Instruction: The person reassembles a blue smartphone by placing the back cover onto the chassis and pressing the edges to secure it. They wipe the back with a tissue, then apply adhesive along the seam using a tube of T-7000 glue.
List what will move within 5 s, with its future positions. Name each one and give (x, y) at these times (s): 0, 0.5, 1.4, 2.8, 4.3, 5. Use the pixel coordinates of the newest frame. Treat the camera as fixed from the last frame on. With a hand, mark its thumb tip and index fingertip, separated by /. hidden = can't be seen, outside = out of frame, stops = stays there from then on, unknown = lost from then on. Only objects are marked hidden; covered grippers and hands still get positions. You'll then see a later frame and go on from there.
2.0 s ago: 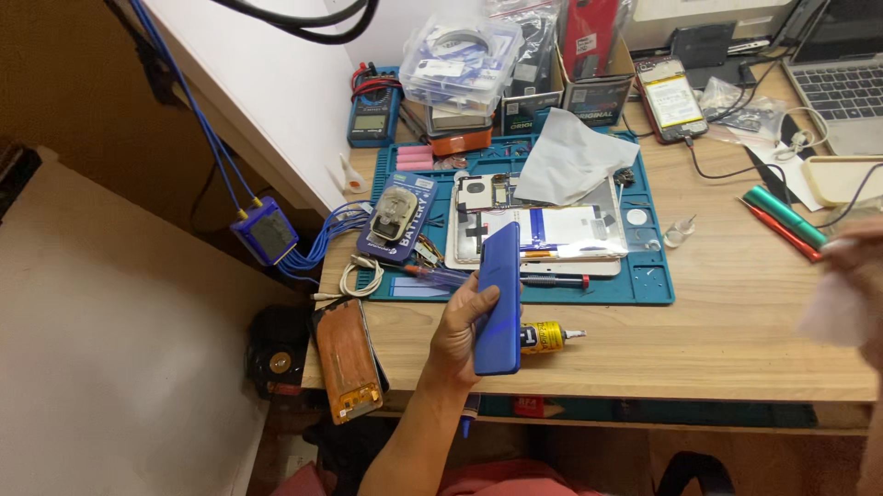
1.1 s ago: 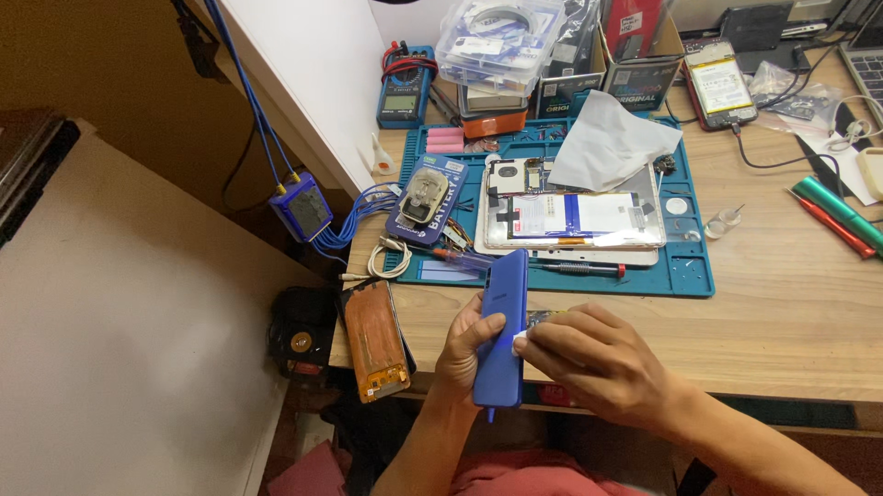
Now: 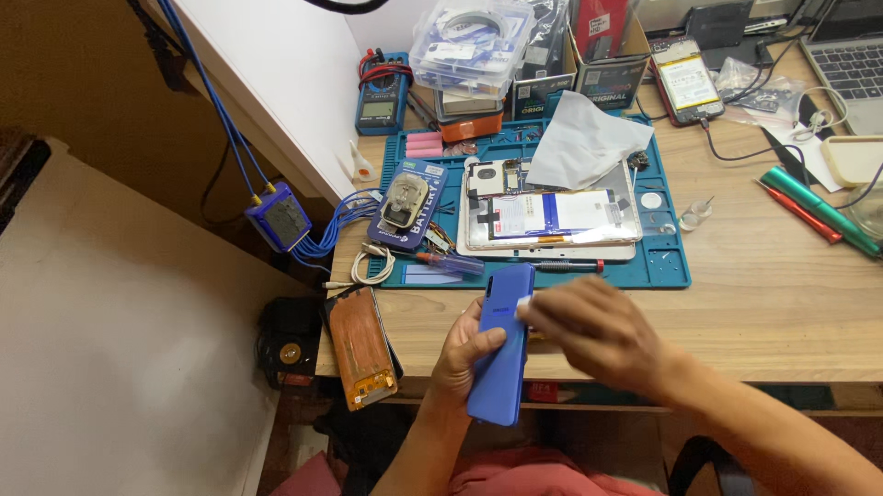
blue smartphone: (502, 344) (504, 343) (511, 323) (489, 296) (532, 344) (535, 353)
small white tissue: (524, 307) (535, 259) (522, 372) (530, 363) (519, 328) (520, 373)
left hand: (502, 339)/(508, 303) (512, 333)/(511, 309) (515, 321)/(517, 294) (487, 289)/(484, 265) (510, 311)/(551, 323) (524, 322)/(557, 333)
right hand: (553, 330)/(524, 316) (564, 264)/(541, 270) (556, 381)/(525, 370) (549, 369)/(532, 365) (536, 350)/(519, 351) (538, 412)/(519, 389)

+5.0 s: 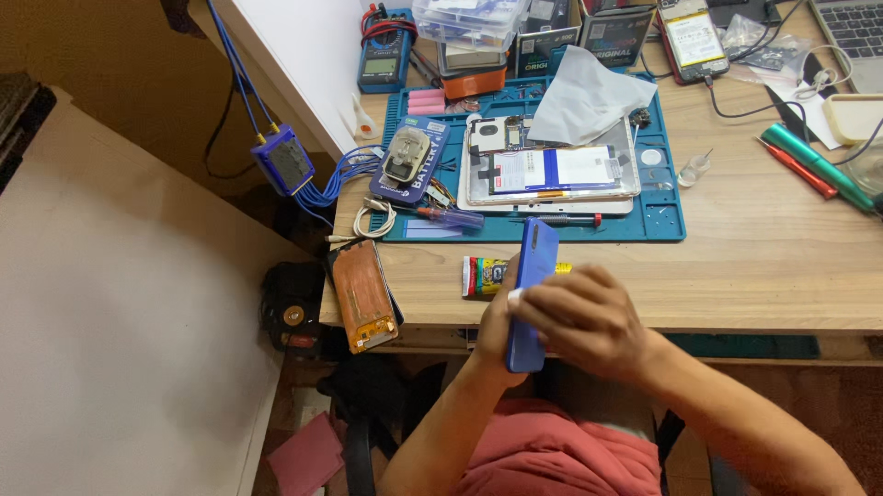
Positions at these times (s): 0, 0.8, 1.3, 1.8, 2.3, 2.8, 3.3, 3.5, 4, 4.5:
blue smartphone: (531, 295) (535, 319) (550, 318) (547, 312) (544, 297) (542, 327) (542, 330) (541, 333) (540, 330) (548, 331)
small white tissue: (516, 298) (569, 254) (573, 264) (576, 255) (542, 268) (543, 271) (544, 276) (541, 289) (579, 269) (556, 264)
left hand: (522, 265)/(554, 276) (543, 344)/(556, 291) (564, 313)/(562, 335) (555, 314)/(563, 310) (543, 318)/(546, 291) (542, 318)/(548, 307) (544, 319)/(552, 313) (542, 316)/(554, 305) (544, 319)/(555, 304) (549, 318)/(555, 312)
right hand: (531, 332)/(514, 314) (581, 265)/(566, 257) (578, 279)/(561, 273) (585, 271)/(570, 264) (558, 308)/(544, 280) (560, 297)/(544, 278) (560, 300)/(541, 287) (552, 311)/(538, 297) (589, 288)/(572, 280) (572, 289)/(557, 275)

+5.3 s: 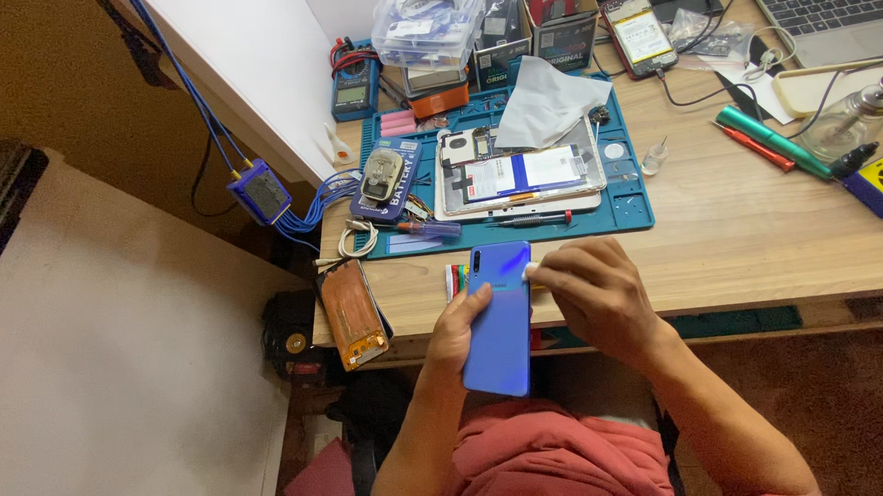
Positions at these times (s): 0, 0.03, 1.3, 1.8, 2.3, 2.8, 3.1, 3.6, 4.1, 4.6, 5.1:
blue smartphone: (498, 318) (497, 316) (494, 291) (503, 297) (510, 307) (518, 316) (508, 309) (494, 296) (493, 300) (514, 288) (520, 297)
small white tissue: (531, 270) (528, 281) (516, 339) (505, 307) (490, 271) (512, 242) (514, 307) (518, 408) (645, 224) (666, 247) (666, 247)
left hand: (490, 292)/(500, 291) (490, 291)/(501, 291) (479, 265)/(514, 259) (463, 267)/(514, 256) (474, 272)/(520, 269) (484, 281)/(532, 281) (471, 271)/(527, 272) (447, 263)/(516, 258) (452, 270)/(499, 258) (462, 281)/(474, 249) (512, 295)/(507, 274)
right hand: (547, 282)/(530, 287) (545, 289)/(529, 295) (531, 337)/(514, 343) (518, 324)/(503, 326) (504, 282)/(489, 287) (526, 261)/(510, 263) (531, 308)/(513, 312) (534, 404)/(515, 402) (623, 224)/(639, 211) (545, 323)/(532, 285) (559, 326)/(548, 282)

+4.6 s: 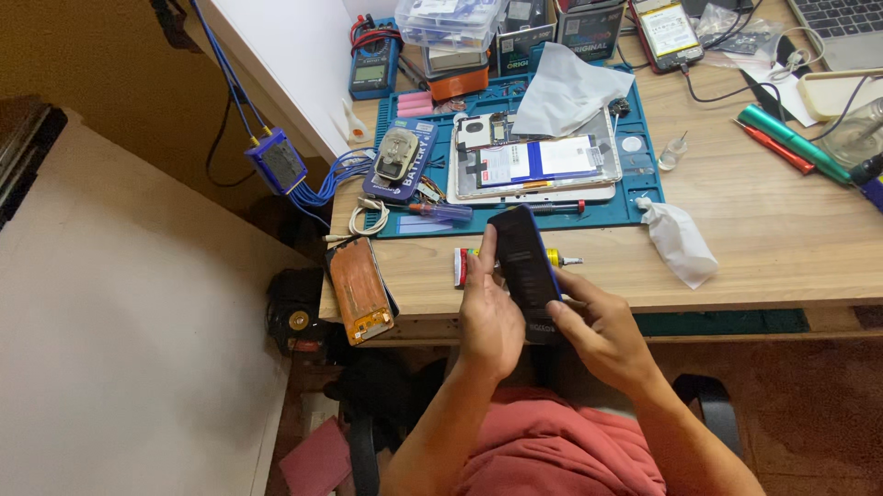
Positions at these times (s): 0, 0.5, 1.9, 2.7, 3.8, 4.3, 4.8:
blue smartphone: (527, 273) (533, 282) (536, 294) (536, 293) (540, 346) (507, 335) (516, 321)
left hand: (477, 261)/(489, 232) (525, 279)/(521, 258) (543, 308)/(497, 244) (540, 317)/(534, 298) (544, 439)/(582, 346) (498, 421)/(555, 339) (525, 405)/(548, 327)
right hand: (555, 310)/(544, 271) (569, 313)/(562, 270) (573, 310)/(569, 282) (553, 316)/(588, 262) (549, 330)/(538, 242) (590, 269)/(587, 268) (558, 345)/(560, 262)

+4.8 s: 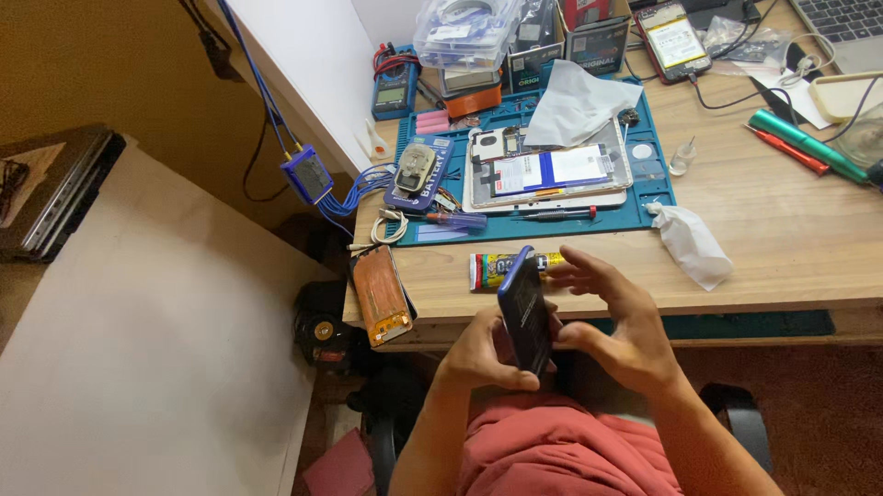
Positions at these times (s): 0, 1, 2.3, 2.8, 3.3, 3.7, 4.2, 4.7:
blue smartphone: (524, 316) (558, 143) (550, 81) (545, 66) (543, 92) (588, 216) (570, 232) (588, 199)
left hand: (533, 395)/(556, 321) (574, 221)/(563, 148) (570, 133)/(513, 86) (566, 115)/(508, 70) (561, 149)/(536, 105) (551, 247)/(574, 234) (545, 255)/(550, 250) (519, 147)/(533, 178)
right hand: (562, 333)/(563, 256) (570, 192)/(608, 68) (592, 63)/(557, 3) (616, 52)/outside (641, 94)/(657, 17) (611, 111)/(581, 76) (578, 241)/(524, 189) (612, 211)/(551, 150)

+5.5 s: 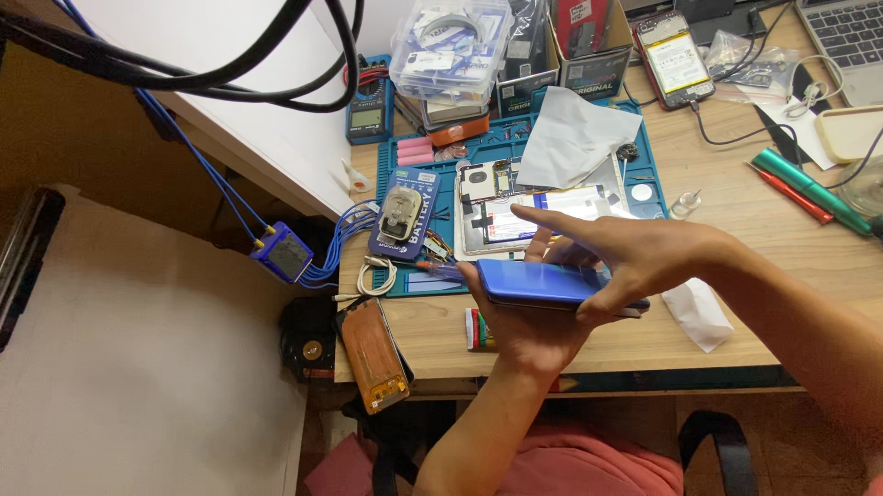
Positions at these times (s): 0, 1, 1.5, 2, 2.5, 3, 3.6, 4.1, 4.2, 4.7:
blue smartphone: (559, 287) (543, 282) (545, 282) (526, 280) (491, 322) (494, 323) (494, 324) (499, 325) (497, 324) (459, 319)
T-7000 glue tube: (481, 329) (481, 329) (481, 329) (481, 329) (481, 329) (481, 329) (481, 329) (481, 329) (481, 329) (540, 327)
small metal glue cap: (591, 324) (591, 324) (591, 324) (591, 324) (583, 318) (587, 320) (592, 322) (595, 323) (602, 320) (638, 286)
left hand: (461, 271)/(545, 231) (451, 275)/(530, 231) (451, 271)/(524, 253) (440, 266)/(516, 233) (412, 319)/(477, 282) (421, 318)/(481, 282) (422, 318)/(483, 282) (428, 315)/(489, 281) (426, 316)/(488, 281) (381, 324)/(444, 274)
right hand: (584, 326)/(519, 216) (561, 321)/(504, 213) (560, 315)/(500, 209) (547, 279)/(508, 183) (582, 340)/(578, 320) (583, 333)/(591, 328) (597, 331)/(597, 329) (597, 334)/(599, 326) (609, 328)/(608, 325) (543, 359)/(532, 310)

